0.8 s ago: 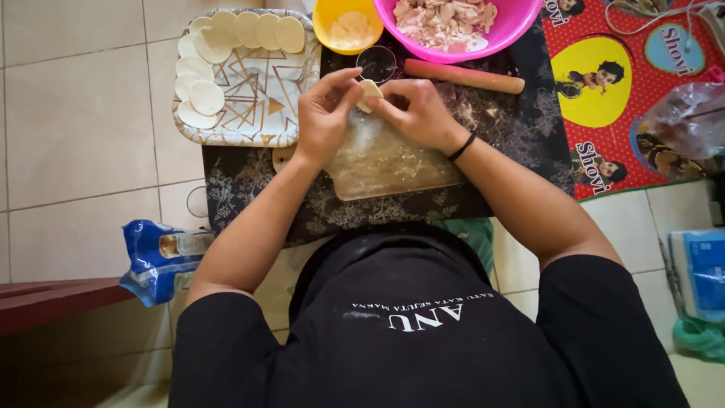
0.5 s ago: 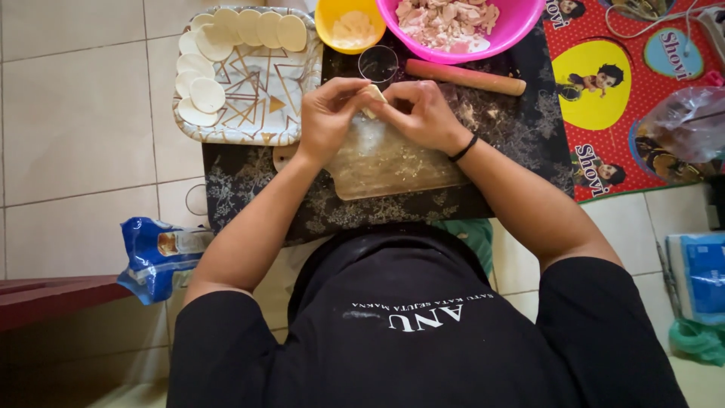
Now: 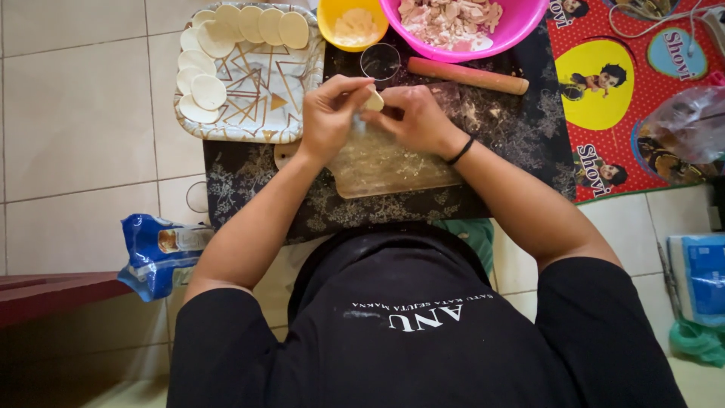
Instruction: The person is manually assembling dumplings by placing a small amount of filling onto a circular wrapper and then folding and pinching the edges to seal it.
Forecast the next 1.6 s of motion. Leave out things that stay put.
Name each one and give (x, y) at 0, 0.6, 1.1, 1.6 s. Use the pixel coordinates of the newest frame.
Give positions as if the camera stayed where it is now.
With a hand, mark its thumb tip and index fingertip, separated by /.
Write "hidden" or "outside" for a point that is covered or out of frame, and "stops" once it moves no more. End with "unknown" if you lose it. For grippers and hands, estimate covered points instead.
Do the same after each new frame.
left hand: (372, 92)/(373, 80) (373, 95)/(375, 85) (372, 96)/(373, 88) (365, 88)/(360, 68)
right hand: (363, 120)/(375, 121) (366, 120)/(374, 120) (371, 113)/(378, 122) (373, 102)/(379, 106)

